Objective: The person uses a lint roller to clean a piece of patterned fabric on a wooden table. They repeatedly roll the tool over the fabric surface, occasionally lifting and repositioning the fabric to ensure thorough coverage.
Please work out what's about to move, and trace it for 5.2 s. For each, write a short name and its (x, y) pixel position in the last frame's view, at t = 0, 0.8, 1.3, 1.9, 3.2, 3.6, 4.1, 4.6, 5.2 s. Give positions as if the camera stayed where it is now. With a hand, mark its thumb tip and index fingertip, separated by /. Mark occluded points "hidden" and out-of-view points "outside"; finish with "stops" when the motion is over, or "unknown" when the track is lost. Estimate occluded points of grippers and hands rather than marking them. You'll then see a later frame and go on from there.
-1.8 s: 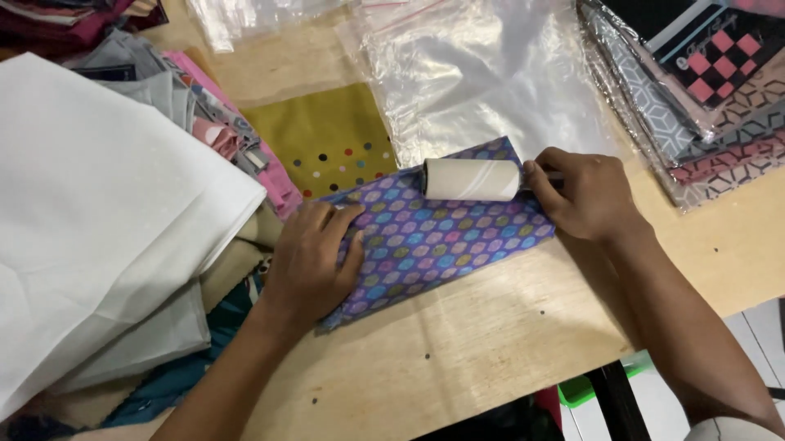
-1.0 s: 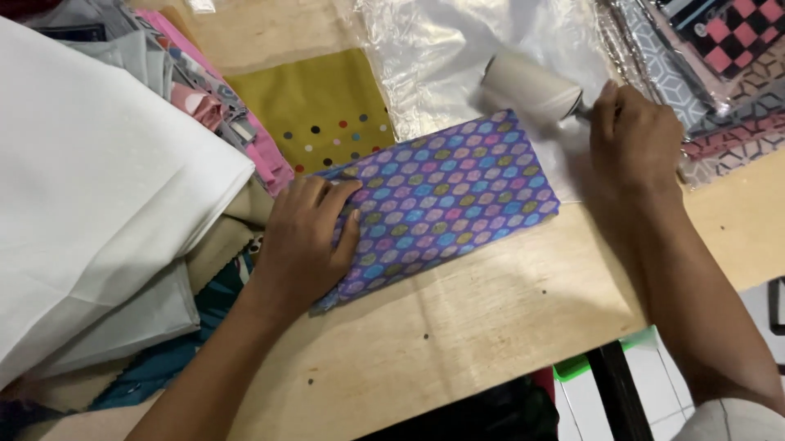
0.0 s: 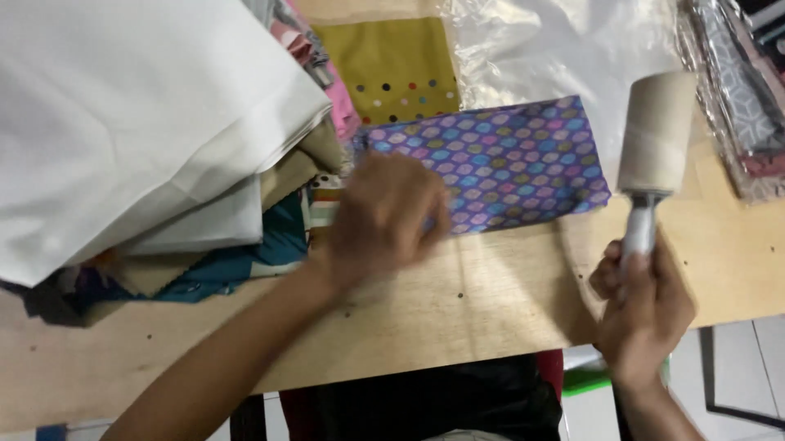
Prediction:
lint roller: (650, 172) (418, 190) (435, 189) (409, 194) (462, 132) (708, 107) (532, 95) (555, 130) (602, 151)
left hand: (451, 200)/(440, 205) (403, 251)/(387, 240) (429, 239)/(401, 222) (405, 262)/(375, 255) (489, 205)/(491, 215) (603, 193)/(588, 141) (430, 178)/(437, 127) (436, 194)/(420, 117) (446, 212)/(431, 116)
right hand: (637, 248)/(618, 238) (519, 171)/(507, 117) (521, 170)/(510, 118) (532, 169)/(519, 118) (558, 215)/(537, 167) (573, 196)/(546, 197) (565, 166)/(566, 160) (572, 207)/(589, 165) (609, 224)/(634, 194)

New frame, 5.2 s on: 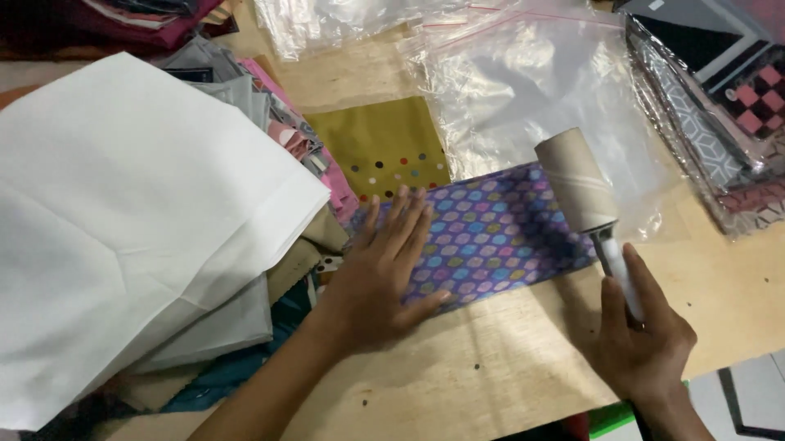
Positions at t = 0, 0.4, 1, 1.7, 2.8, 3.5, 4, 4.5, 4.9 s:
lint roller: (591, 214) (569, 218) (597, 214) (519, 249) (525, 240) (479, 248) (470, 242) (469, 234) (482, 222)
left hand: (456, 296)/(430, 205) (449, 287)/(419, 205) (446, 286)/(415, 203) (447, 286)/(417, 203) (451, 284)/(417, 202) (446, 292)/(370, 214) (448, 292)/(361, 214) stops
right hand: (610, 284)/(629, 253) (603, 278)/(618, 252) (619, 278)/(636, 257) (571, 305)/(578, 268) (570, 297)/(585, 259) (526, 307)/(526, 271) (523, 308)/(518, 273) (510, 299)/(512, 263) (520, 293)/(524, 262)

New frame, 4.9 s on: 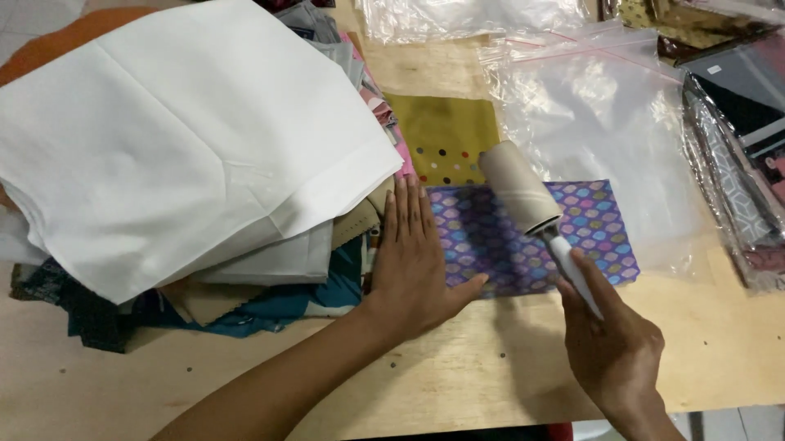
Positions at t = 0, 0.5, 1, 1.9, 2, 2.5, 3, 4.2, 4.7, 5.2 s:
lint roller: (536, 218) (502, 245) (560, 275) (668, 249) (620, 268) (583, 282) (630, 266) (596, 265) (600, 123) (478, 123)
left hand: (491, 277)/(424, 186) (489, 277)/(427, 187) (493, 281)/(487, 207) (492, 271)/(484, 205) (491, 271)/(486, 205) (491, 273)/(485, 206) (492, 271)/(485, 207) (483, 265)/(487, 216) (481, 273)/(475, 214) (502, 302)/(511, 250)
right hand: (558, 290)/(571, 261) (551, 302)/(559, 265) (596, 345)/(615, 309) (676, 319)/(665, 339) (653, 329)/(650, 346) (632, 332)/(634, 335) (649, 327)/(652, 338) (636, 320)/(631, 326) (638, 177)/(639, 182) (558, 141)/(567, 111)

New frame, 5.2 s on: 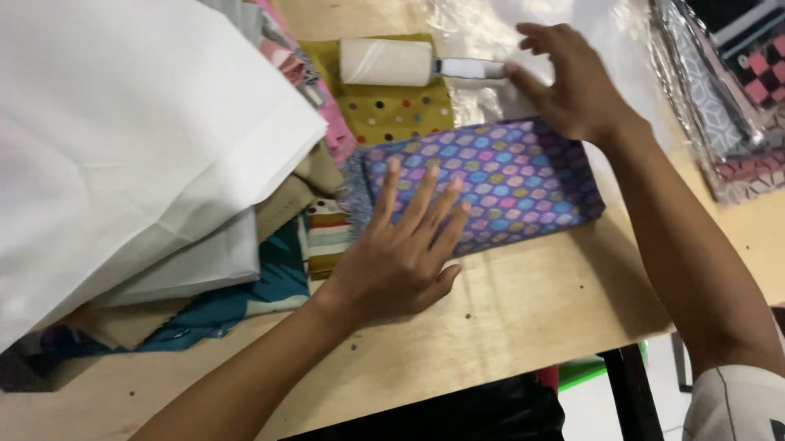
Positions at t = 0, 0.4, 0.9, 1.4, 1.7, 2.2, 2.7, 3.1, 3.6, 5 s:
lint roller: (420, 65) (420, 65) (420, 65) (420, 65) (420, 65) (420, 65) (418, 63) (521, 119) (549, 218) (485, 274)
purple patterned folded fabric: (472, 189) (472, 189) (481, 177) (551, 157) (554, 222) (496, 220) (484, 213) stops
left hand: (463, 268)/(467, 210) (475, 270)/(482, 230) (432, 262)/(441, 241) (452, 184)/(479, 144) (449, 176)/(451, 156) (412, 181)/(406, 174) (440, 246)/(436, 165) (448, 287)/(409, 163) (444, 285)/(400, 165) (419, 288)/(394, 165)
right hand: (512, 72)/(519, 33) (593, 121)/(598, 107) (606, 234)/(606, 199) (700, 119)/(690, 119) (711, 85)/(669, 106) (572, 136)/(558, 140) (462, 81)/(461, 48) (554, 193)/(561, 168) (571, 271)/(570, 250) (514, 326)/(523, 298)

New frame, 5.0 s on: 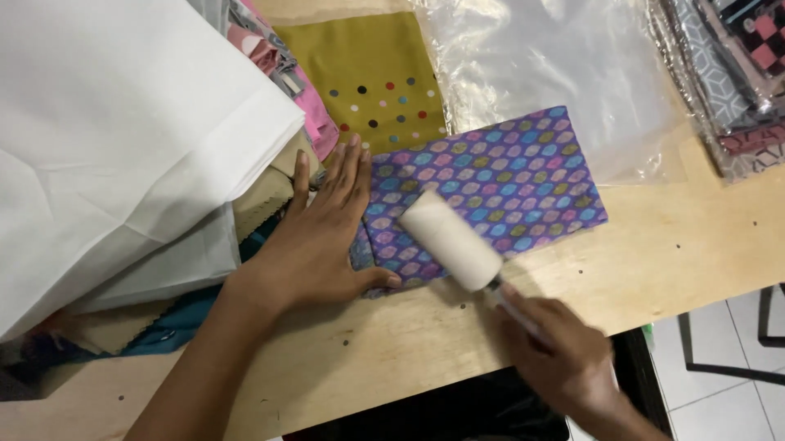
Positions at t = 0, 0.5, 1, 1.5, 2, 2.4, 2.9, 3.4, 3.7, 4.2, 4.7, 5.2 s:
lint roller: (476, 263) (529, 228) (553, 202) (505, 230) (602, 175) (553, 199) (535, 201) (577, 180) (659, 150) (656, 150) (492, 255) (420, 260)
left hand: (407, 281)/(374, 154) (405, 282)/(370, 151) (405, 280)/(368, 152) (408, 278)/(371, 148) (416, 244)/(381, 135) (421, 223)/(407, 156) (432, 233)/(402, 153) (441, 253)/(402, 152) (442, 256)/(400, 153) (442, 253)/(401, 151) (535, 313)/(526, 316) (407, 312)/(378, 299)
right hand: (507, 317)/(515, 288) (546, 299)/(565, 265) (552, 251)/(587, 238) (531, 287)/(540, 250) (608, 240)/(626, 210) (573, 254)/(592, 219) (575, 257)/(578, 227) (598, 249)/(614, 216) (645, 227)/(675, 198) (638, 225)/(667, 198) (539, 384)/(520, 288) (535, 239)/(536, 171)

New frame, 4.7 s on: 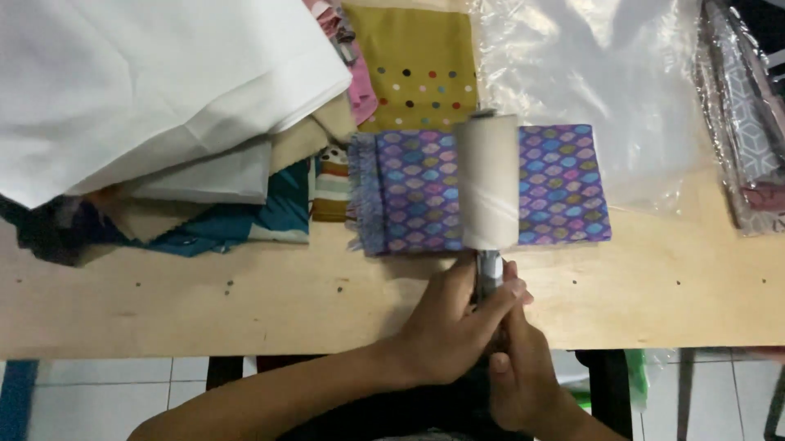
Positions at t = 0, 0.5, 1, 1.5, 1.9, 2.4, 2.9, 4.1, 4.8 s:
lint roller: (488, 214) (423, 223) (439, 198) (471, 199) (338, 162) (336, 205) (586, 250) (632, 163) (576, 216)
left hand: (517, 284)/(510, 291) (403, 277)/(380, 260) (407, 240)/(396, 222) (422, 243)/(403, 227) (353, 221)/(322, 230) (338, 265)/(307, 269) (521, 342)/(524, 317) (440, 218)/(401, 116) (439, 221)/(398, 122)
right hand: (508, 354)/(511, 274) (536, 233)/(551, 173) (532, 230)/(551, 170) (532, 231)/(551, 173) (534, 228)/(552, 171) (533, 228)/(548, 171) (533, 329)/(491, 293) (610, 208)/(636, 235) (564, 254)/(611, 272)

